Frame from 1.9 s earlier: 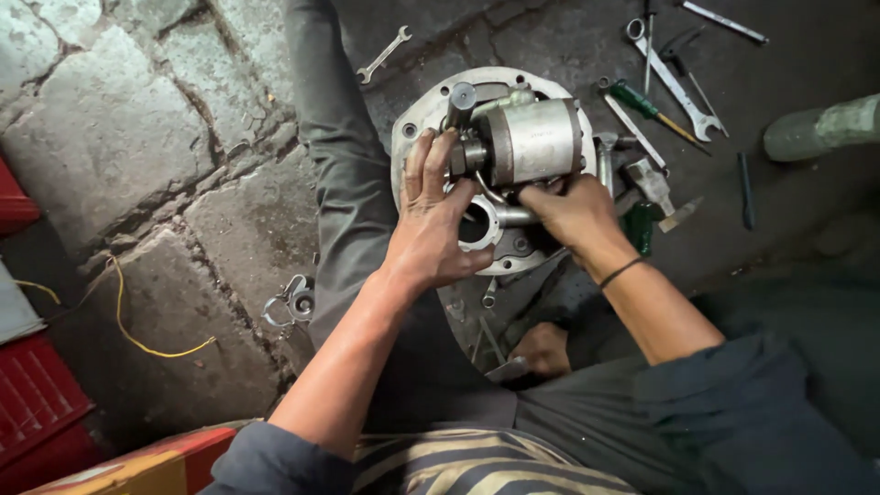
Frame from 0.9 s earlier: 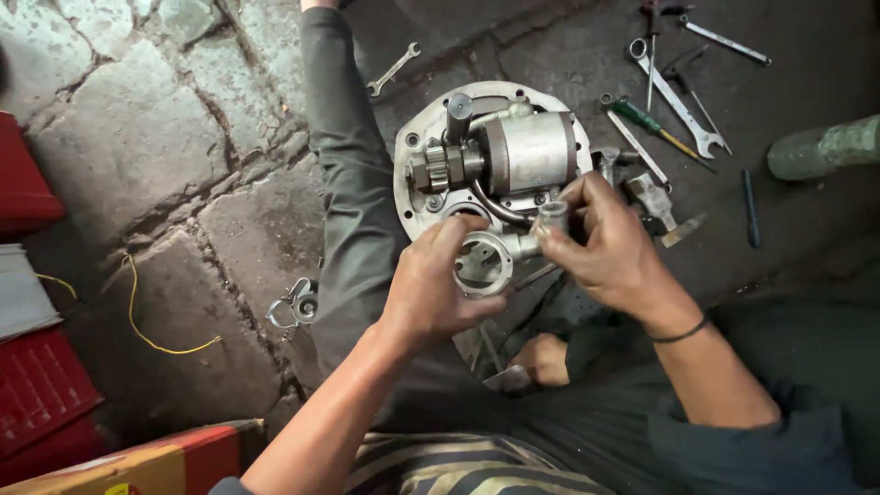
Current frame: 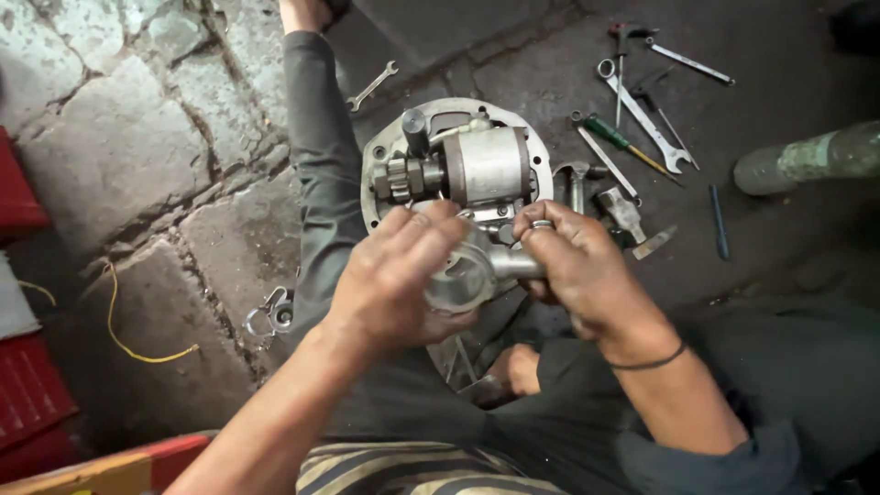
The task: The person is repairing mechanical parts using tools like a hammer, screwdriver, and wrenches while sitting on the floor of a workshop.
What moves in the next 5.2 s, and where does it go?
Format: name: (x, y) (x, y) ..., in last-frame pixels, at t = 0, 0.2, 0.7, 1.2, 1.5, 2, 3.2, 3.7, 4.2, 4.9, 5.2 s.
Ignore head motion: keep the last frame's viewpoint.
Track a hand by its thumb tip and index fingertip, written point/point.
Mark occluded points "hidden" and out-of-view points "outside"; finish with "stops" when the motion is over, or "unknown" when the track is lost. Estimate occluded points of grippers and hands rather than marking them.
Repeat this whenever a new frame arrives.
round silver flanged housing: (458, 276) (433, 278) (415, 291) (407, 297) (417, 277) (433, 248) (433, 241) stops
silver elbow pipe: (525, 258) (510, 277) (492, 276) (478, 283) (479, 267) (486, 236) (482, 228) stops
left hand: (472, 293)/(464, 227) (450, 320)/(443, 247) (420, 291)/(430, 265) (389, 299)/(415, 275) (399, 281)/(419, 255) (420, 251)/(401, 253) (422, 248)/(396, 239) (417, 244)/(393, 238) (413, 230)/(396, 238) stops
right hand: (527, 238)/(518, 236) (515, 262)/(512, 252) (486, 279)/(491, 252) (477, 276)/(479, 260) (479, 255)/(476, 246) (482, 228)/(492, 215) (487, 222)/(496, 226) (478, 222)/(492, 229) (481, 223)/(506, 238) (481, 212)/(495, 237) (479, 216)/(495, 231)

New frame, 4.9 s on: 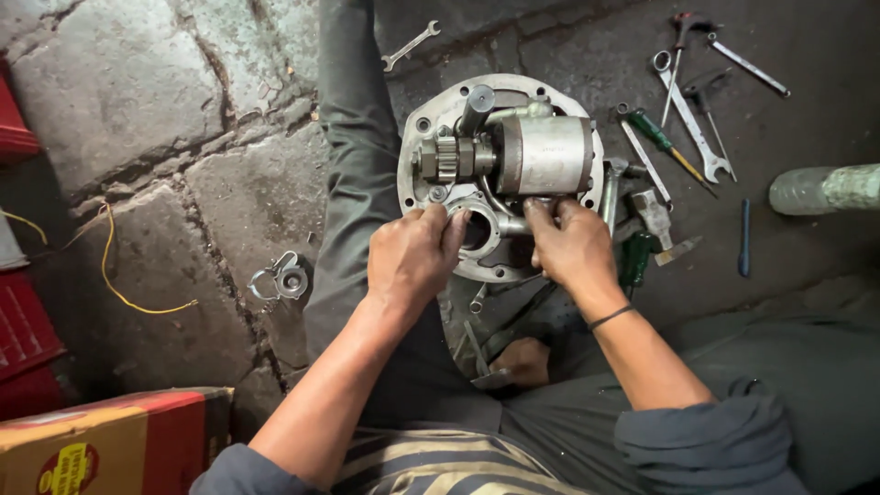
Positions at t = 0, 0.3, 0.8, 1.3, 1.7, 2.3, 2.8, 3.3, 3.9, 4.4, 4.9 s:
round silver flanged housing: (473, 230) (472, 228) (465, 243) (500, 335) (500, 437) (485, 248) (489, 231) (487, 225) stops
silver elbow pipe: (520, 221) (520, 223) (523, 233) (571, 351) (569, 452) (674, 243) (639, 242) (636, 240) (603, 244) (562, 266) (528, 235)
left hand: (465, 217)/(439, 231) (465, 219)/(437, 225) (488, 281)/(479, 194) (503, 361)/(528, 294) (454, 433)/(493, 382) (490, 280)/(483, 212) (493, 260)/(481, 176) (492, 254)/(479, 182) (464, 256)/(483, 187) (472, 258)/(445, 204) (445, 230)/(470, 233)
right hand: (529, 203)/(537, 230) (528, 207)/(539, 224) (529, 212)/(523, 224) (607, 314)/(585, 352) (612, 471)/(654, 470) (633, 239)/(636, 247) (602, 239)/(607, 247) (595, 240)/(602, 246) (579, 245)/(573, 240) (534, 274)/(552, 252) (498, 229)/(528, 220)

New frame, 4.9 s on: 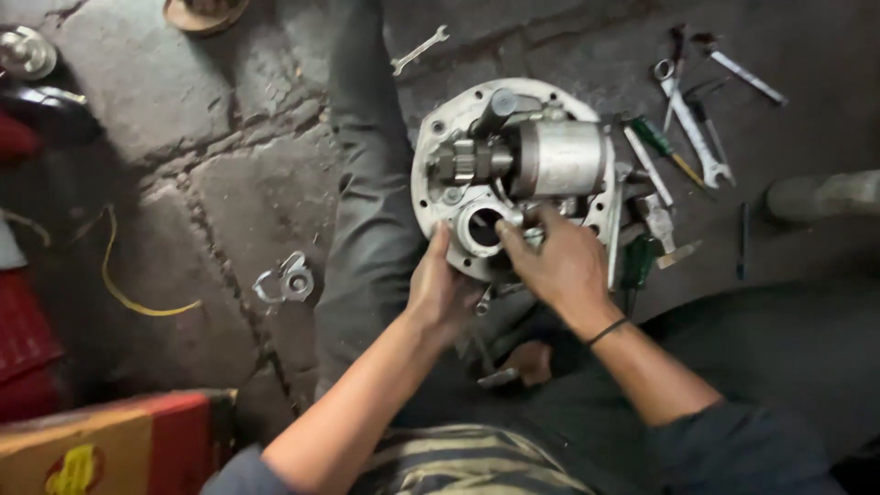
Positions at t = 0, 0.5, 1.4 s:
silver elbow pipe: (531, 234) (535, 229) (555, 228)
right hand: (502, 228)/(531, 220) (507, 225)/(533, 218) (534, 212)/(531, 223)

